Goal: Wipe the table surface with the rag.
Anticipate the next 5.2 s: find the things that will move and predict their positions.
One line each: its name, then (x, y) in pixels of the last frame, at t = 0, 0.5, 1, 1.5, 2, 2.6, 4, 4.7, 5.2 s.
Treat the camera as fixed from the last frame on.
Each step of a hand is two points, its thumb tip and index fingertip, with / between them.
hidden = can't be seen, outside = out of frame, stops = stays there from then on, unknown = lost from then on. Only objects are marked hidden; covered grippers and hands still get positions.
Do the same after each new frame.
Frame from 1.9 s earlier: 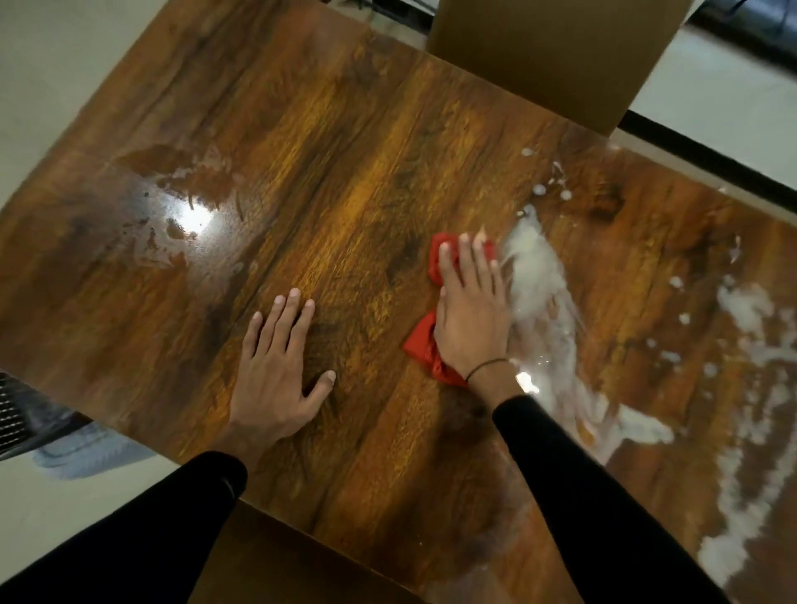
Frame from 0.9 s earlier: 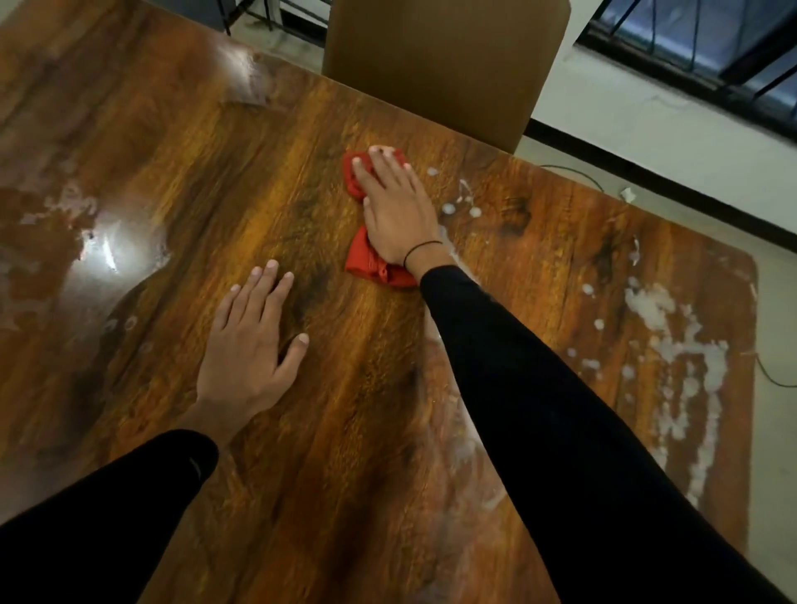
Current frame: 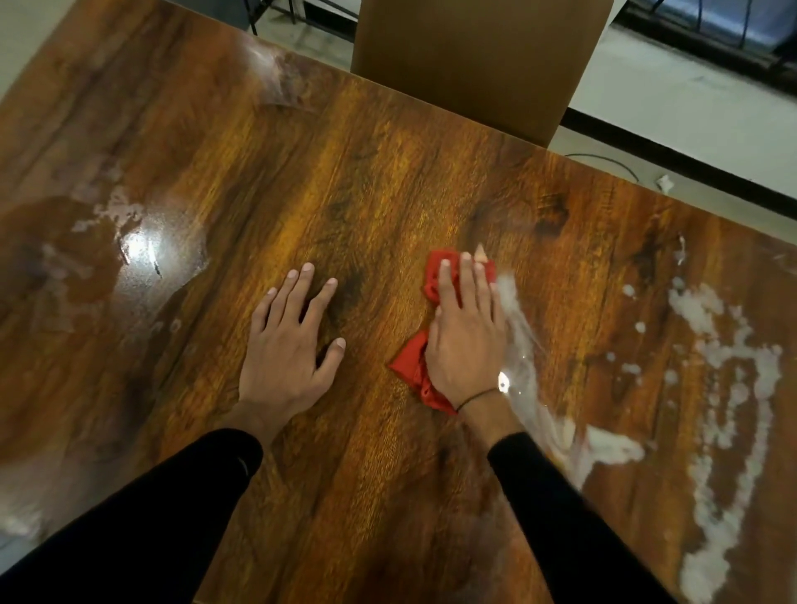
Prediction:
red rag: (446, 329) (465, 308) (431, 397) (531, 407) (502, 503) (434, 582) outside outside (673, 576)
left hand: (340, 332)/(327, 273) (341, 333)/(328, 275) (344, 339)/(331, 281) (393, 442)/(382, 381) (389, 443)/(382, 383) (381, 443)/(381, 387) (461, 523)/(469, 472) (474, 535)/(470, 472) (536, 566)/(508, 491)
right hand: (444, 307)/(457, 258) (463, 281)/(481, 240) (420, 374)/(441, 320) (531, 376)/(545, 331) (492, 473)/(494, 414) (425, 557)/(449, 494) outside/(535, 557) (560, 580)/(587, 525) (671, 547)/(703, 498)

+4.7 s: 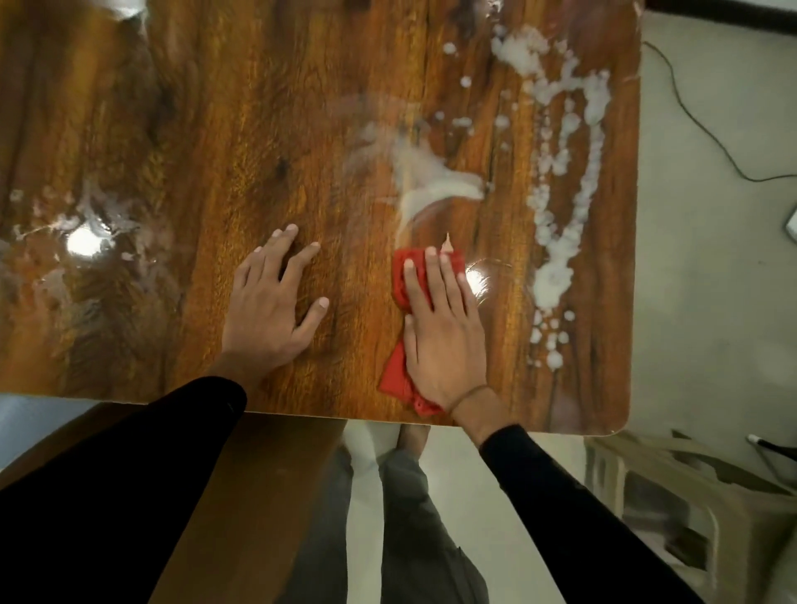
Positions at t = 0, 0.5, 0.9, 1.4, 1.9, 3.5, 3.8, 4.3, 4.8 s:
red rag: (422, 330) (512, 284) (557, 357) (522, 310) (592, 305) hidden (483, 290) (499, 202) (491, 281)
left hand: (324, 289)/(309, 238) (377, 294)/(344, 243) (393, 295)/(359, 241) (397, 295)/(360, 240) (395, 294)/(359, 241) (376, 285)/(346, 244) (375, 281)/(330, 253) (449, 318)/(393, 315) (450, 317)/(394, 312)
right hand: (409, 308)/(419, 253) (504, 258)/(523, 207) (545, 334)/(563, 279) (504, 290)/(516, 235) (594, 279)/(625, 239) unknown

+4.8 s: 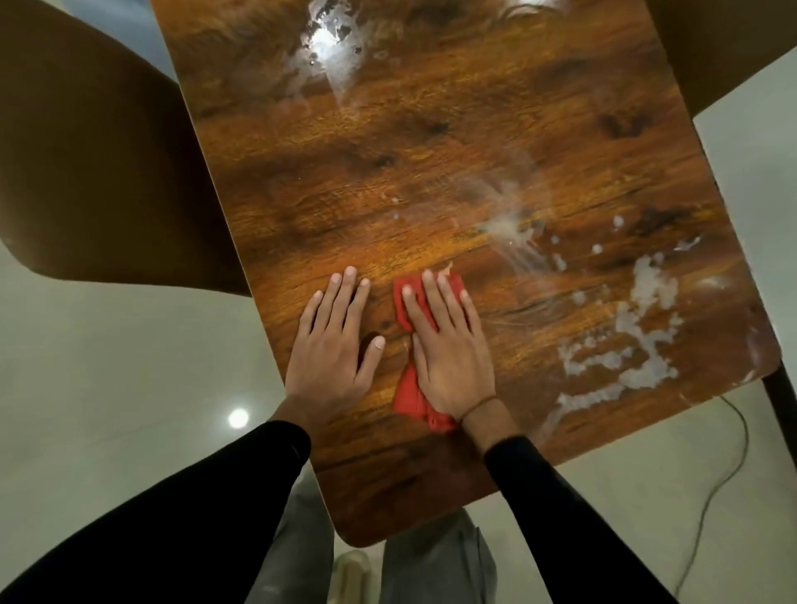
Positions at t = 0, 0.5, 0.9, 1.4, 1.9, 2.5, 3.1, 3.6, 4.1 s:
red rag: (428, 350) (508, 290) (469, 404) (481, 398) (523, 424) (540, 388) (670, 309) (601, 373) (703, 308)
left hand: (379, 329)/(360, 277) (378, 328)/(358, 275) (394, 365)/(364, 321) (387, 379)/(367, 340) (423, 385)/(375, 337) (425, 384)/(376, 333) (523, 352)/(478, 316) (516, 350)/(476, 314) (514, 352)/(471, 315)
right hand: (416, 328)/(416, 276) (502, 269)/(510, 219) (445, 392)/(437, 338) (467, 380)/(495, 331) (506, 409)/(494, 360) (536, 366)/(567, 322) (670, 292)/(697, 250) (580, 365)/(574, 315) (701, 290)/(726, 248)

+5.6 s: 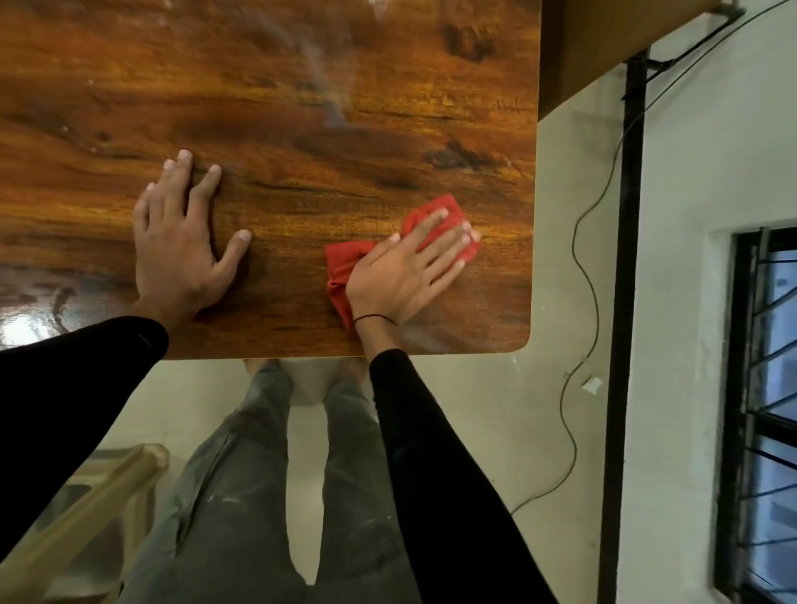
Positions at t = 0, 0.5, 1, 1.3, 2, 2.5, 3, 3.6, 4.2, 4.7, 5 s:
red rag: (396, 259) (377, 253) (357, 247) (356, 138) (347, 90) (259, 156) (238, 57) (236, 74) (165, 156) (20, 229) (87, 206)
left hand: (242, 224)/(203, 162) (242, 224)/(202, 163) (242, 226)/(203, 164) (237, 222)/(201, 161) (243, 225)/(184, 159) (244, 227)/(185, 160) (243, 225)/(182, 160) (230, 216)/(161, 161) (71, 298)/outside (66, 310)/outside outside

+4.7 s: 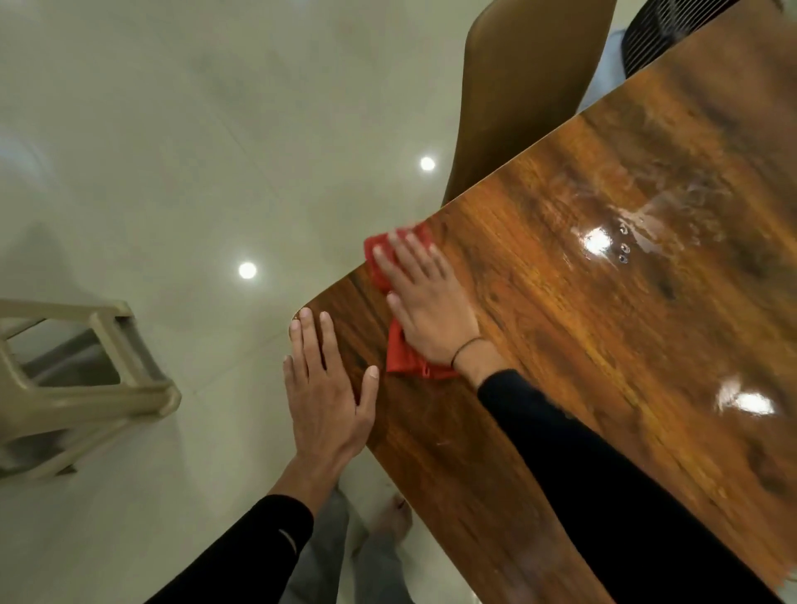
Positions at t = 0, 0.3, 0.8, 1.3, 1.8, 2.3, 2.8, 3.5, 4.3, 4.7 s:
red rag: (410, 303) (457, 329) (344, 385) (354, 354) (459, 351) (523, 504) (482, 531) (510, 557) (522, 576) (646, 554)
left hand: (368, 361)/(317, 315) (325, 348)/(285, 303) (231, 336)/(315, 318) (245, 353)/(325, 336) (300, 435)/(373, 402) (350, 466)/(385, 436) (366, 448)/(343, 413) (390, 440)/(347, 428) (390, 439)/(345, 427) (456, 562)/(442, 537)
right hand: (383, 288)/(379, 240) (436, 313)/(423, 272) (320, 388)/(285, 348) (327, 348)/(312, 300) (435, 337)/(420, 293) (493, 495)/(462, 447) (452, 530)/(430, 477) (483, 541)/(479, 479) (493, 572)/(480, 511) (623, 539)/(614, 483)

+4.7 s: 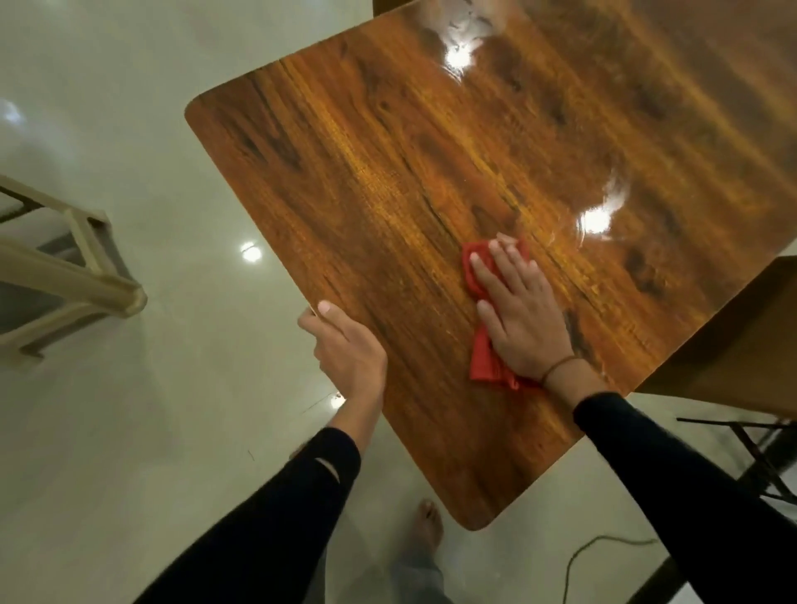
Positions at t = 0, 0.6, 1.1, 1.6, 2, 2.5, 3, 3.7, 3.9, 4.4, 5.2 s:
red rag: (501, 314) (474, 436) (465, 353) (540, 406) (494, 334) (612, 330) (533, 289) (369, 288) (387, 350) (498, 265) (646, 279)
left hand: (315, 307)/(317, 312) (318, 307)/(325, 317) (318, 306)/(323, 313) (319, 307)/(326, 314) (322, 301)/(312, 307) (515, 360)/(479, 323) (520, 372)/(484, 332) (527, 373)/(483, 334) (530, 378)/(498, 347) (415, 446)/(408, 435) (680, 252)/(632, 259)
right hand: (477, 298)/(475, 251) (445, 434)/(418, 386) (444, 329)/(462, 281) (512, 385)/(516, 331) (470, 312)/(488, 263) (588, 311)/(587, 263) (511, 288)/(484, 243) (342, 301)/(295, 271) (369, 372)/(315, 373) (484, 265)/(442, 246) (638, 266)/(649, 297)

